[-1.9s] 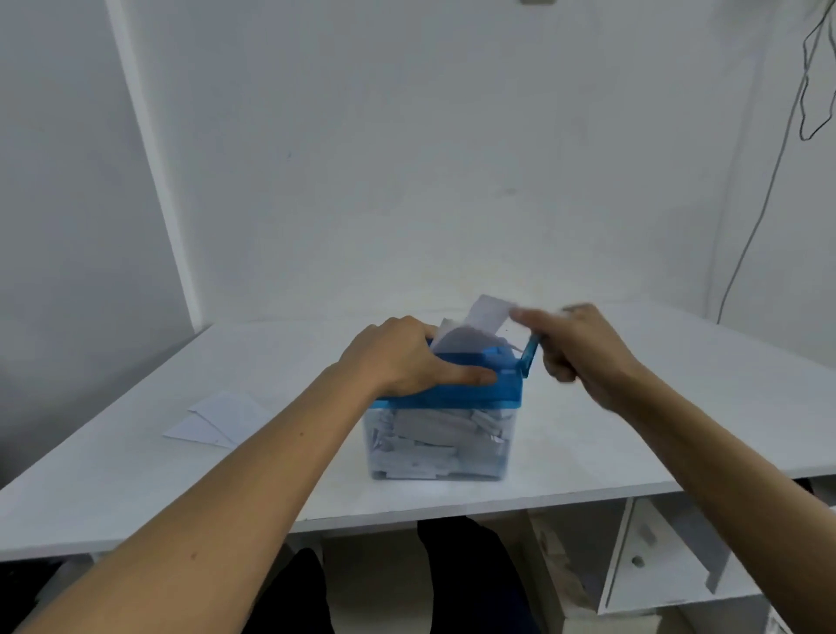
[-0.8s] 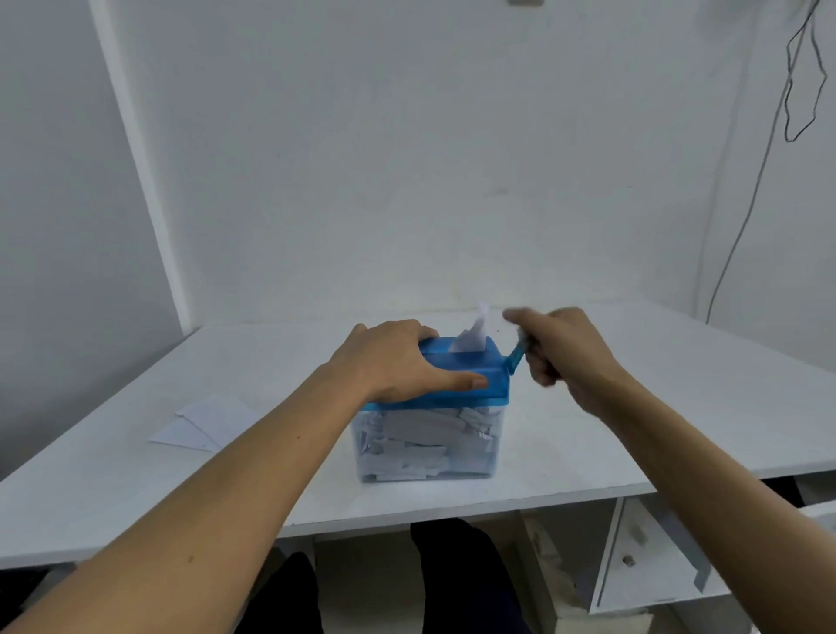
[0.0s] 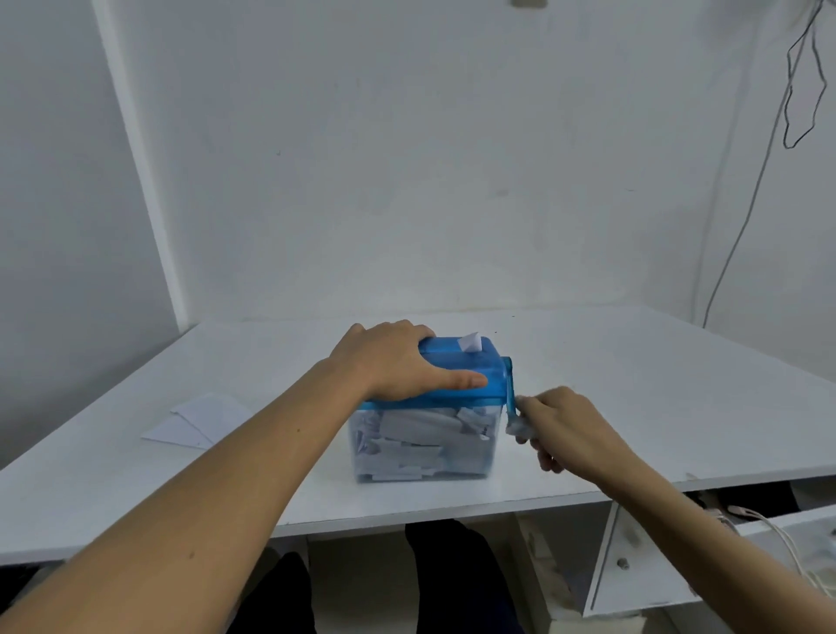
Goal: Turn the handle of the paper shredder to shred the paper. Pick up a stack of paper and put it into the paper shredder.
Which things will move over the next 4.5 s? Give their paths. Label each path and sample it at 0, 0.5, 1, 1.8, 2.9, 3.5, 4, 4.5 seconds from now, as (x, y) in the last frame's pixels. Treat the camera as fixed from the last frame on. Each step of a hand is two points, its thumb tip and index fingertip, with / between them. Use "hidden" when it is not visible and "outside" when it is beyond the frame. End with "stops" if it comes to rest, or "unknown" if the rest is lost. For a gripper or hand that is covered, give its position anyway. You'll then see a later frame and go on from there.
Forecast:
stack of folded white papers: (199, 422) (199, 422) (199, 422) (199, 422) (199, 422) (199, 431) (204, 385) (206, 236)
left hand: (482, 375)/(435, 352) (484, 376)/(442, 350) (487, 371)/(437, 352) (484, 369)/(438, 356) (158, 394)/(176, 423) (185, 444)/(173, 449) (194, 406)/(179, 442) (204, 247)/(224, 251)
right hand: (521, 396)/(522, 438) (482, 295)/(487, 326) (517, 378)/(518, 424) (484, 354)/(495, 366) (215, 416)/(242, 398) (231, 456)/(244, 443) (237, 416)/(237, 414) (243, 265)/(236, 279)

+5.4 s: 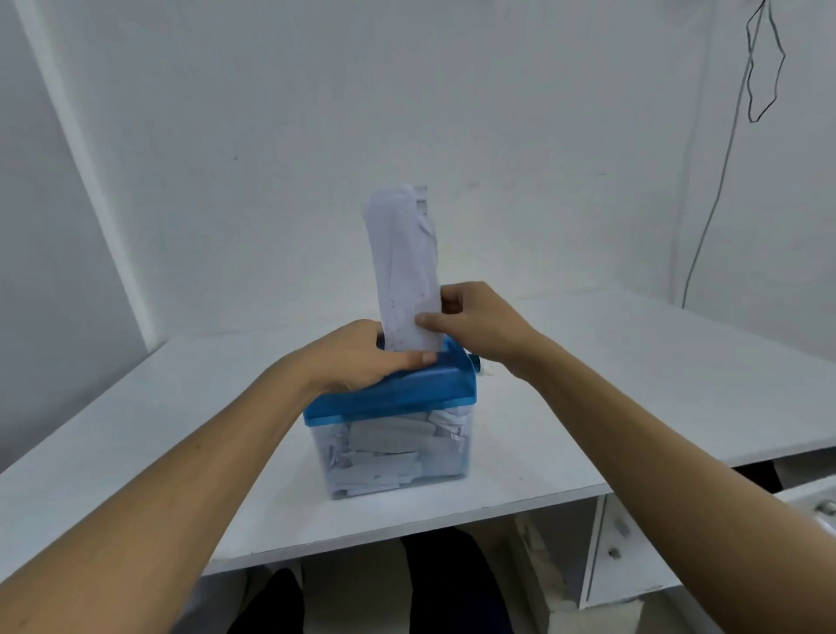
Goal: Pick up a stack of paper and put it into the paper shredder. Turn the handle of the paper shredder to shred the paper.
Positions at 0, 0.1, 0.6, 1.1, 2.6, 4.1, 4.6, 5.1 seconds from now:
stack of folded white papers: (405, 269) (405, 268) (394, 269) (403, 271) (415, 336) stops
left hand: (440, 351)/(421, 339) (448, 352)/(423, 336) (408, 333)/(401, 322) (405, 323)/(402, 316) (464, 365)/(415, 347) (465, 385)/(415, 337) (459, 386)/(417, 336) (464, 384)/(413, 344)
right hand: (421, 311)/(418, 306) (420, 322)/(419, 311) (415, 328)/(414, 325) (424, 340)/(442, 355) (479, 431)/(487, 431) (492, 380)/(493, 448) (446, 286)/(468, 312) (492, 387)/(489, 427)

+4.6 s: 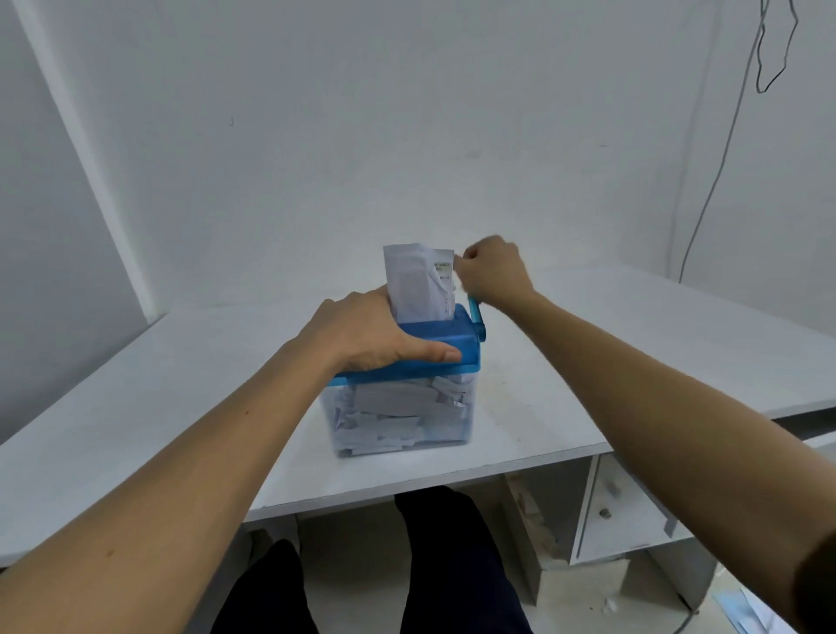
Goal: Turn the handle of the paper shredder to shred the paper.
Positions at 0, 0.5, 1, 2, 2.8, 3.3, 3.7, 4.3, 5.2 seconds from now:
manual paper shredder with blue lid and clear bin: (402, 382) (404, 382) (403, 381) (406, 379) (407, 376) (408, 378) (410, 377) (404, 370) (424, 343)
left hand: (462, 348)/(419, 302) (467, 345)/(416, 310) (462, 347)/(415, 310) (467, 340)/(420, 306) (470, 336)/(422, 314) (467, 342)/(418, 308) (468, 339)/(422, 319) (366, 333)/(333, 302) (396, 303)/(356, 281)
right hand: (448, 254)/(470, 279) (493, 352)/(489, 390) (455, 239)/(483, 270) (497, 341)/(508, 377) (485, 373)/(484, 380) (468, 272)/(498, 288) (460, 306)/(461, 325) (485, 286)/(467, 312) (467, 281)/(463, 308)

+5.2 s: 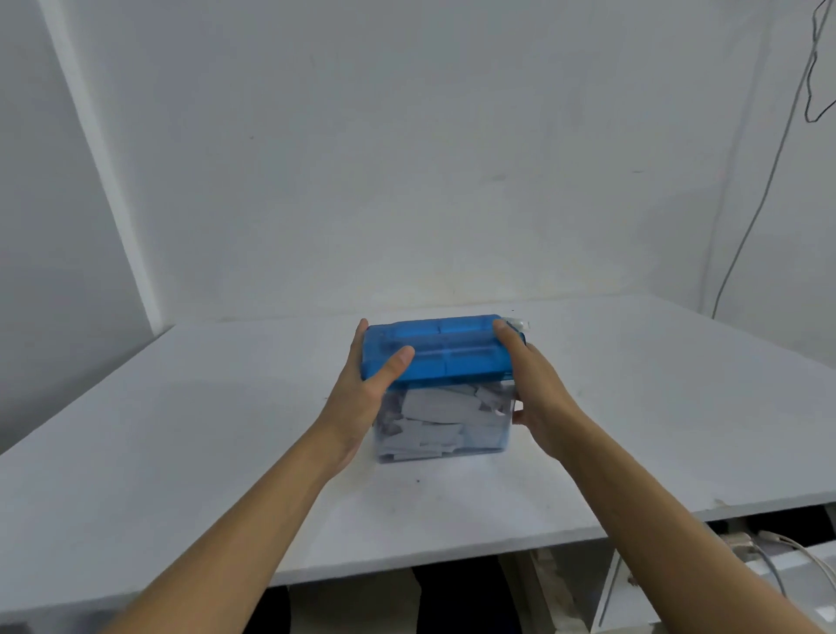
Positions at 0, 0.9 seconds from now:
manual paper shredder with blue lid and clear bin: (443, 387) (493, 321)
left hand: (415, 344)/(371, 312) (477, 287)/(436, 278)
right hand: (494, 319)/(487, 346) (539, 271)/(527, 300)

